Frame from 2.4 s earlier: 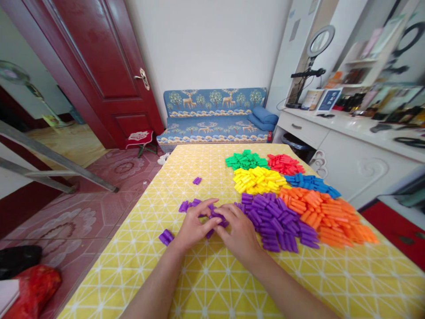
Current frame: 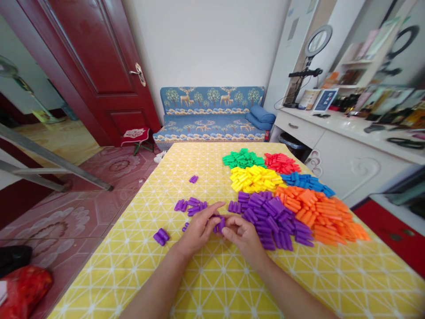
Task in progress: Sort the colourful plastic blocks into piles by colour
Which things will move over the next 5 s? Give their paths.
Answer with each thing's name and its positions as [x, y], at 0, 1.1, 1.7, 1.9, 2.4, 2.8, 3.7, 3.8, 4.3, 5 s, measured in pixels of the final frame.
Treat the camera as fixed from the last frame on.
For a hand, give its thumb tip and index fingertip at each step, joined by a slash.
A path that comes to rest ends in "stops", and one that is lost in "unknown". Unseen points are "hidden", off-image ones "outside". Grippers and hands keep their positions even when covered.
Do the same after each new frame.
purple plastic block: [181, 206] [181, 206] [181, 206] [181, 206] [181, 206] [181, 206] [182, 206] [181, 207] [191, 203] [236, 215]
purple plastic block: [220, 224] [250, 216] hidden hidden hidden hidden hidden hidden hidden hidden
purple plastic block: [195, 203] [202, 208] [207, 206] [209, 212] [214, 236] [215, 236] hidden hidden hidden hidden
left hand: [218, 219]/[224, 205] [206, 214]/[207, 203] [201, 210]/[203, 202] [209, 217]/[215, 202] [217, 221]/[218, 214] [214, 249]/[213, 230] [189, 203]/[191, 201] [186, 204]/[186, 200] [193, 205]/[193, 195] [219, 223]/[220, 207]
right hand: [223, 229]/[227, 231] [248, 217]/[245, 210] [226, 233]/[217, 225] [220, 236]/[210, 222] [224, 228]/[218, 212] [226, 233]/[217, 220] [256, 207]/[255, 201] [257, 207]/[256, 202] [242, 218]/[236, 214] [236, 220]/[230, 211]

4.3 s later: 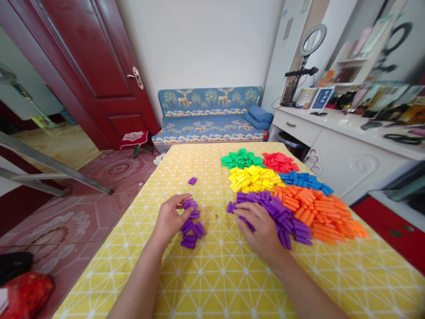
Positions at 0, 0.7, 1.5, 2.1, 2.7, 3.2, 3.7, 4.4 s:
purple plastic block: [193, 181] [193, 181] [193, 181] [195, 180] [204, 199] [223, 217] hidden hidden
purple plastic block: [189, 205] [233, 216] hidden hidden hidden hidden hidden hidden
left hand: [192, 207]/[192, 197] [218, 224]/[218, 208] [203, 210]/[207, 206] [198, 190]/[202, 185] [204, 199]/[205, 197] [222, 220]/[215, 214] [202, 214]/[201, 210] [194, 216]/[196, 212]
right hand: [240, 219]/[234, 214] [234, 220]/[229, 212] [260, 205]/[260, 197] [218, 244]/[213, 229] [224, 233]/[214, 216] [228, 223]/[222, 214] [255, 206]/[251, 204] [243, 219]/[234, 217]

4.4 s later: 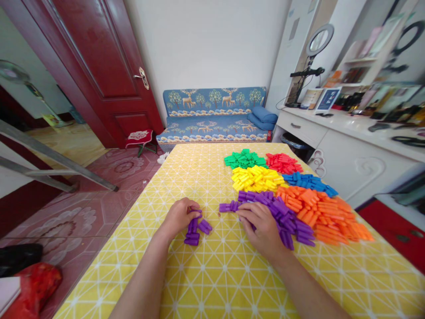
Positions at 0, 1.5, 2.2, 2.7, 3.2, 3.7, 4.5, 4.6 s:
purple plastic block: [205, 227] [198, 208] [224, 227] [255, 214] hidden hidden hidden hidden
purple plastic block: [193, 227] [193, 227] [193, 227] [193, 227] [193, 227] [201, 229] [222, 228] [223, 227]
left hand: [197, 213]/[199, 210] [203, 206]/[204, 203] [228, 229]/[225, 222] [217, 228]/[216, 219] [186, 247]/[197, 221] [200, 240]/[206, 230] [224, 232]/[224, 235] [225, 229]/[224, 232]
right hand: [245, 218]/[236, 215] [255, 210]/[256, 210] [231, 230]/[225, 217] [250, 213]/[250, 201] [266, 205]/[268, 195] [253, 212]/[249, 202] [221, 233]/[214, 222] [223, 230]/[218, 220]

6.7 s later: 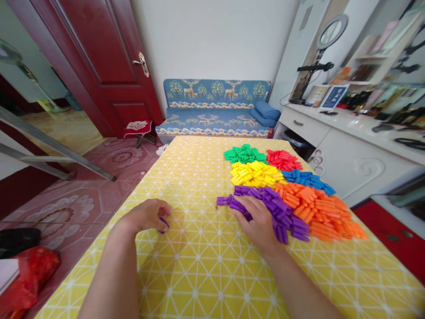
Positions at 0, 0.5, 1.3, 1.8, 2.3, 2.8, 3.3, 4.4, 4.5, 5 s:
purple plastic block: [163, 224] [195, 210] [221, 184] [236, 202] hidden hidden hidden hidden hidden hidden
purple plastic block: [240, 208] [279, 191] hidden hidden hidden hidden hidden hidden hidden hidden
left hand: [164, 229]/[167, 218] [198, 207]/[197, 206] [224, 184]/[221, 180] [234, 204]/[233, 199] [218, 180]/[220, 181] [224, 189]/[225, 192] [225, 186]/[222, 186] [212, 178]/[211, 179] stops
right hand: [236, 209]/[235, 198] [276, 192]/[281, 185] [270, 194]/[269, 189] [236, 211]/[234, 197] [253, 199]/[249, 197] [248, 203]/[246, 204] [219, 230]/[216, 227] [225, 207]/[225, 211] [249, 210]/[249, 213] unknown

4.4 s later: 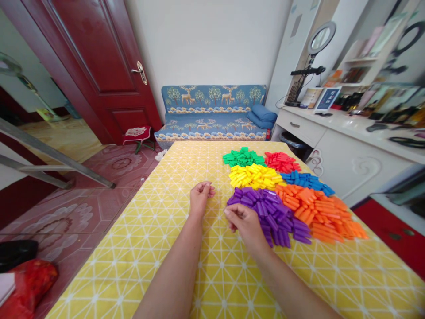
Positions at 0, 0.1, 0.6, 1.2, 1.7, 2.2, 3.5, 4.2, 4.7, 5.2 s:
pile of purple blocks: [270, 214] [270, 214] [270, 214] [263, 212] [225, 213] [223, 221] [214, 198] [209, 207] [214, 231] [211, 243]
pile of orange blocks: [321, 212] [321, 212] [321, 212] [309, 211] [251, 207] [243, 210] [243, 210] [248, 226] [248, 244] [241, 233]
pile of blue blocks: [307, 182] [307, 182] [307, 182] [307, 182] [307, 182] hidden [240, 190] [240, 200] [248, 194] [244, 196]
pile of yellow blocks: [254, 176] [254, 176] [254, 176] [254, 176] [252, 171] [252, 171] [252, 171] [213, 171] [200, 171] [197, 176]
pile of red blocks: [282, 162] [282, 162] [282, 162] [282, 162] [282, 162] [282, 162] hidden [227, 170] [202, 185] [204, 189]
pile of green blocks: [243, 158] [243, 158] [243, 158] [243, 158] [243, 158] [243, 158] [243, 158] [231, 154] stops
left hand: [211, 182]/[211, 183] [211, 182]/[211, 183] [213, 184]/[213, 184] [228, 191]/[228, 181] [208, 180]/[211, 175] [212, 180]/[214, 176] [201, 178]/[198, 173] [194, 173]/[196, 170] [181, 175]/[186, 172] [183, 176]/[187, 173]
right hand: [225, 211]/[225, 215] [249, 214]/[249, 217] unknown

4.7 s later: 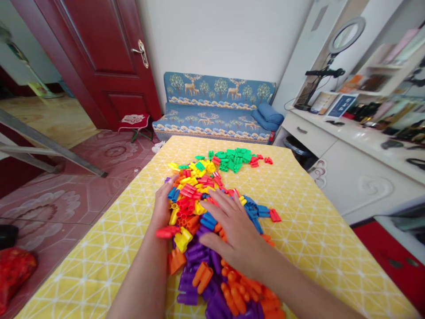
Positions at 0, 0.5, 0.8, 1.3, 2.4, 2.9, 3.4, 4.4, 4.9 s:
pile of purple blocks: [203, 270] [198, 271] [168, 252] [146, 250] [149, 233] [147, 229] [147, 219] [147, 232] [149, 227]
pile of orange blocks: [242, 279] [234, 250] [201, 231] [167, 208] [174, 225] [167, 234] [167, 219] [165, 235] [166, 237]
pile of blue blocks: [247, 213] [242, 211] [245, 207] [240, 207] [201, 226] [194, 228] [197, 216] [195, 237] [195, 239]
pile of yellow blocks: [194, 182] [191, 184] [191, 177] [191, 173] [189, 169] [185, 175] [185, 178] [184, 180] [177, 180]
pile of red blocks: [196, 193] [198, 196] [195, 188] [199, 183] [186, 179] [180, 172] [187, 171] [181, 172] [180, 169]
pile of green blocks: [232, 159] [232, 159] [232, 159] [232, 159] [232, 159] [232, 159] [232, 159] [206, 169] hidden
left hand: [173, 181]/[179, 177] [174, 182]/[180, 177] [150, 188]/[165, 185] [143, 195]/[146, 187] [145, 189]/[145, 181] stops
right hand: [201, 244]/[201, 207] [232, 308]/[248, 254] [199, 278]/[208, 224] [171, 235]/[177, 199] [205, 182]/[210, 174] [199, 186]/[197, 169] unknown

